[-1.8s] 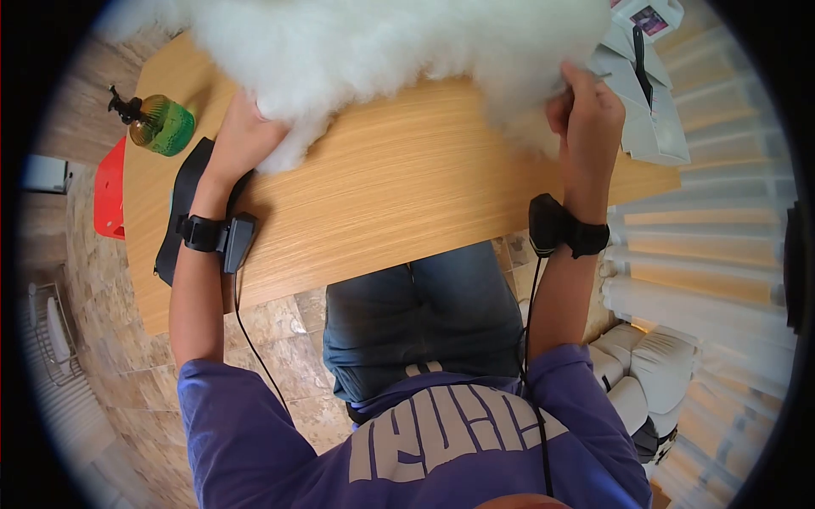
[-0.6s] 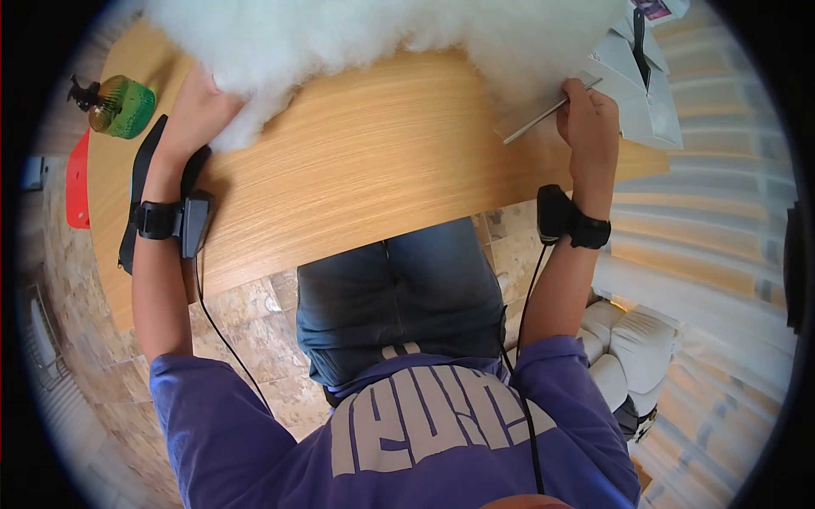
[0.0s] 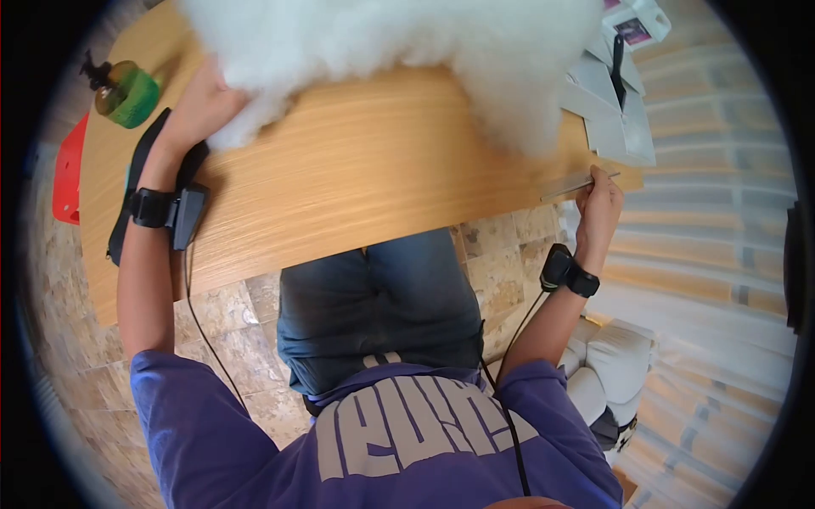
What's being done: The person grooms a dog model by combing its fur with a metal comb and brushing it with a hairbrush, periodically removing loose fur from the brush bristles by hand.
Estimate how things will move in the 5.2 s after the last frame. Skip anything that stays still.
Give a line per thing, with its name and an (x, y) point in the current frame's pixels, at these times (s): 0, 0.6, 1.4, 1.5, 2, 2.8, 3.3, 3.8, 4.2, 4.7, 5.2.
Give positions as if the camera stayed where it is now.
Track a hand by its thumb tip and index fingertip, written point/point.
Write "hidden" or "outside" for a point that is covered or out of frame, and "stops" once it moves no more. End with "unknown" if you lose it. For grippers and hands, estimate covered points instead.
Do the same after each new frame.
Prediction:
metal comb: (577, 185) (567, 145) (543, 149) (541, 157) (540, 162) (543, 172) stops
left hand: (256, 85)/(265, 68) (255, 84)/(264, 66) (253, 86)/(261, 67) (249, 88)/(261, 68) (271, 87)/(276, 27) (233, 88)/(245, 72) (234, 88)/(243, 72) (248, 89)/(255, 72) stops
right hand: (593, 164)/(585, 187) (599, 132)/(571, 153) (558, 138)/(548, 136) (557, 139)/(550, 137) (556, 137)/(552, 146) (549, 142)/(548, 151) unknown

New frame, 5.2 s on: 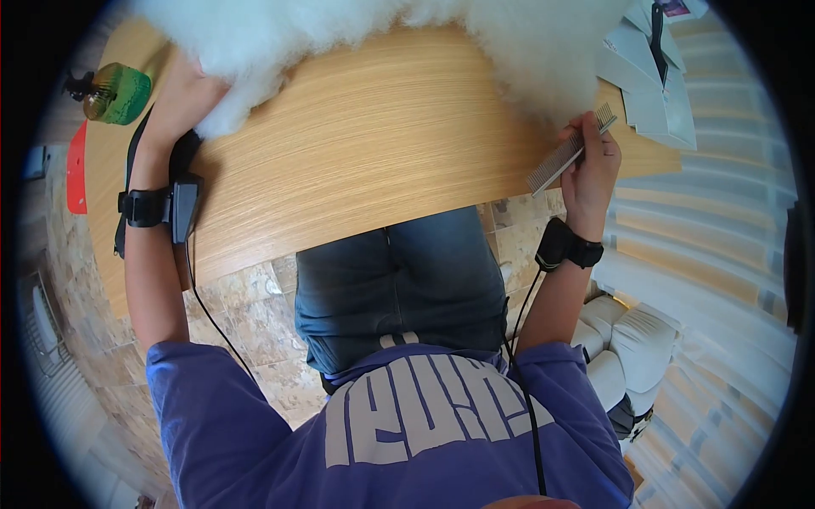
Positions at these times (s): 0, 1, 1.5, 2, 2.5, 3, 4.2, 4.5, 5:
metal comb: (573, 149) (568, 148) (568, 147) (568, 146) (567, 147) (566, 146) (592, 80) (595, 42) (634, 77)
right hand: (587, 116)/(576, 119) (595, 118)/(573, 117) (594, 117)/(573, 118) (593, 117)/(572, 118) (591, 116)/(572, 118) (589, 116)/(568, 117) outside/(602, 18) outside/(588, 14) (671, 25)/(642, 49)

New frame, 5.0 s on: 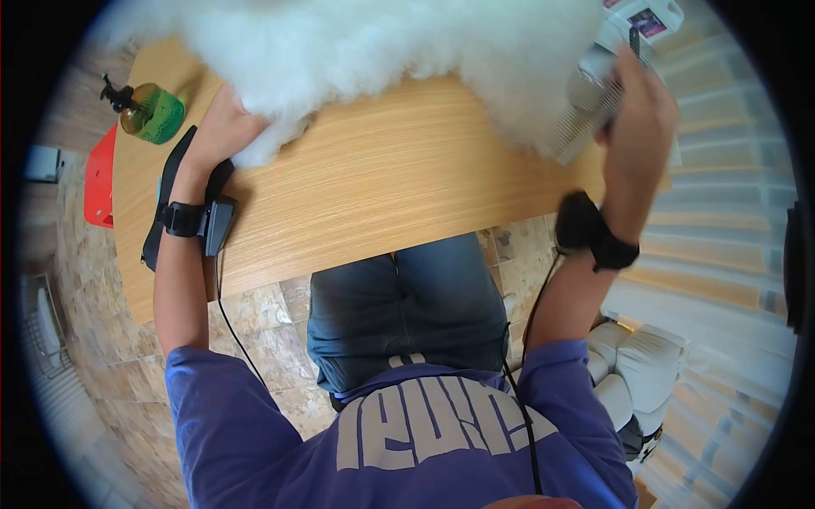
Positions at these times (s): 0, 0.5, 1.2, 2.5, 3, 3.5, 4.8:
metal comb: (596, 108) (574, 146) (404, 147) stops
black paddle hairbrush with colorful bristles: (634, 41) (634, 41) (634, 41) (634, 41) (634, 41) (636, 49) outside
black tool pouch: (169, 188) (169, 188) (169, 188) (186, 220) (196, 240) (171, 206) (142, 221)
left hand: (280, 111)/(286, 87) (280, 106)/(288, 83) (281, 104)/(290, 74) (175, 276)/(164, 254) (176, 278)/(170, 260) (168, 264)/(163, 238) (289, 83)/(289, 53)
right hand: (625, 55)/(603, 82) (593, 101)/(580, 130) (402, 123)/(414, 148) (439, 148)/(446, 161) (616, 127)/(626, 130) (630, 57)/(639, 56) outside

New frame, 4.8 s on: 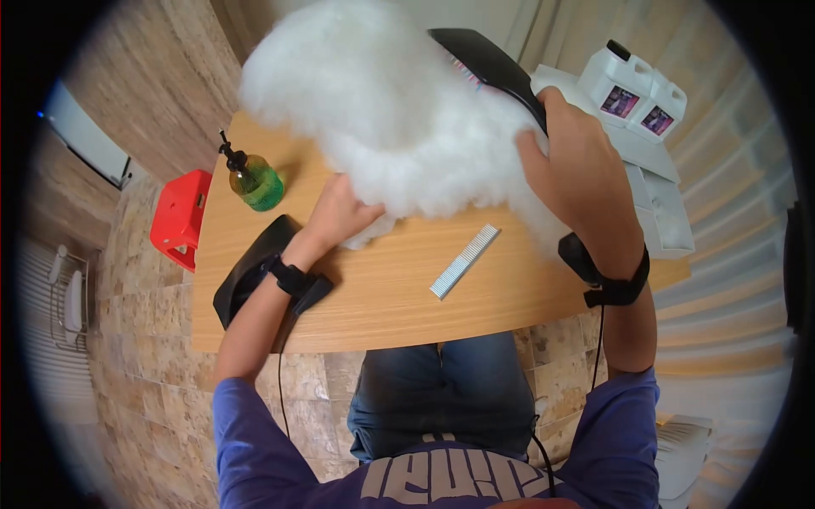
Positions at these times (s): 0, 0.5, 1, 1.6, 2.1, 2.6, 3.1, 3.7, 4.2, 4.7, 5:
fluffy white dog model: (439, 140) (439, 140) (439, 140) (439, 140) (439, 140) (439, 140) (448, 147) (427, 158) (429, 154) (414, 151) (416, 149)
black paddle hairbrush with colorful bristles: (490, 64) (458, 76) (640, 131) (591, 118) (550, 84) (606, 115) (604, 166) (548, 206) (531, 207) (525, 218) (563, 187)
left hand: (384, 199)/(386, 175) (369, 207)/(372, 185) (358, 204)/(361, 177) (357, 208)/(359, 186) (357, 212)/(359, 187) (358, 217)/(359, 191) (377, 202)/(383, 172) (331, 105)/(324, 80) (479, 263)/(436, 191) (374, 218)/(378, 158) (384, 218)/(383, 160)
right hand: (529, 119)/(552, 114) (503, 139)/(527, 149) (661, 182)/(672, 195) (613, 185)/(627, 196) (585, 160)/(592, 166) (619, 179)/(617, 186) (604, 231)/(601, 235) (561, 285)/(564, 285) (534, 284)/(537, 284) (571, 268)/(564, 275) (588, 255)/(582, 253)

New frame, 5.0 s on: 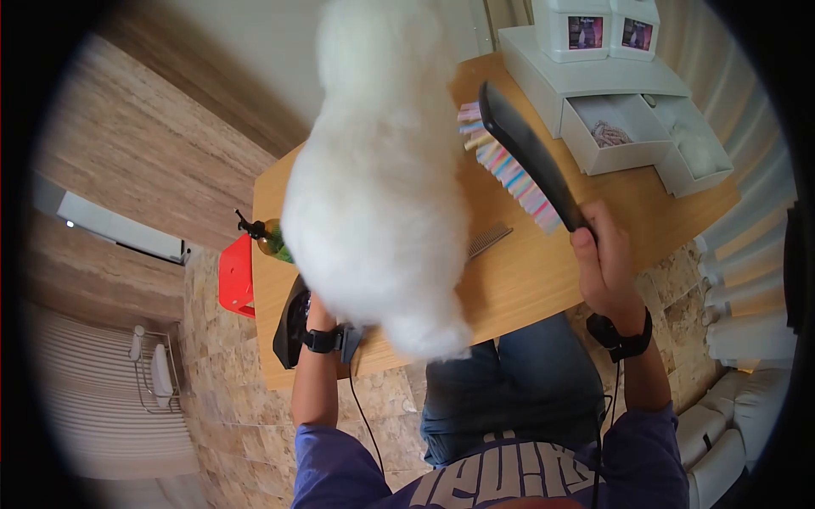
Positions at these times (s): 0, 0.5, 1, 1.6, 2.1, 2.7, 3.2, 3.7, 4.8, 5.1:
fluffy white dog model: (379, 178) (409, 179) (414, 156) (394, 173) stops
black paddle hairbrush with colorful bristles: (521, 162) (475, 77) (471, 87) (431, 177) (476, 90) (445, 115) (376, 281) (478, 38) (502, 63) (511, 31)
left hand: (373, 248)/(355, 199) (368, 250)/(348, 203) (393, 212)/(373, 170) (380, 243)/(359, 202) (393, 221)/(371, 180) unknown
right hand: (573, 227)/(574, 224) (521, 133)/(542, 140) (497, 136)/(517, 146) (454, 249)/(476, 245) (495, 157)/(510, 167) (472, 175)/(498, 182) (430, 312)/(445, 294) (535, 82)/(532, 123) (564, 135)/(543, 186) (572, 96)/(560, 145)

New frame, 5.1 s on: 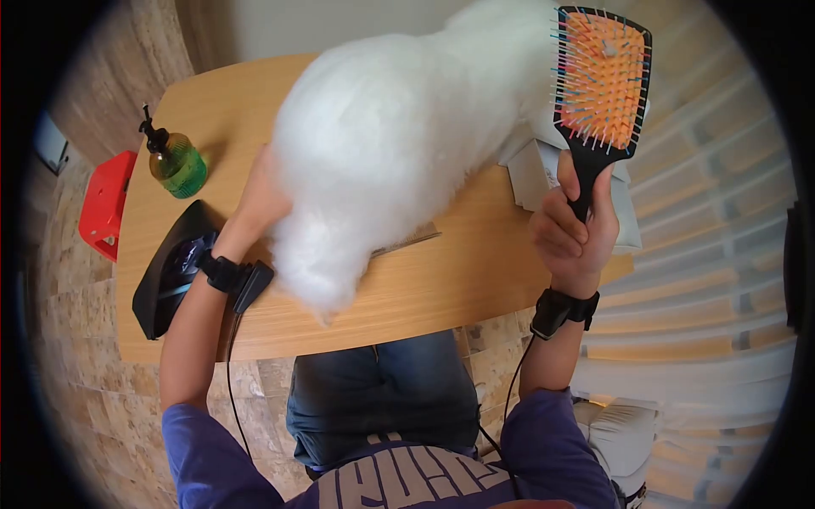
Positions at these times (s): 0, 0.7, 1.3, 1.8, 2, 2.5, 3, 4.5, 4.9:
black paddle hairbrush with colorful bristles: (600, 89) (462, 94) (505, 41) (436, 109) (327, 253) (418, 115) (341, 223) (338, 274) (404, 275)
left hand: (306, 175)/(313, 152) (309, 175)/(309, 158) (310, 170)/(313, 153) (304, 167)/(307, 146) (312, 166)/(311, 146) (311, 166)/(318, 145) (321, 169)/(318, 140) (310, 166)/(316, 117) (322, 159)/(317, 115)
right hand: (607, 160)/(579, 189) (480, 166)/(494, 181) (526, 91)/(533, 115) (450, 196)/(472, 210) (383, 294)/(416, 287) (429, 192)/(456, 192) (377, 279)/(406, 275) (377, 326)/(406, 323) (453, 329)/(448, 338)

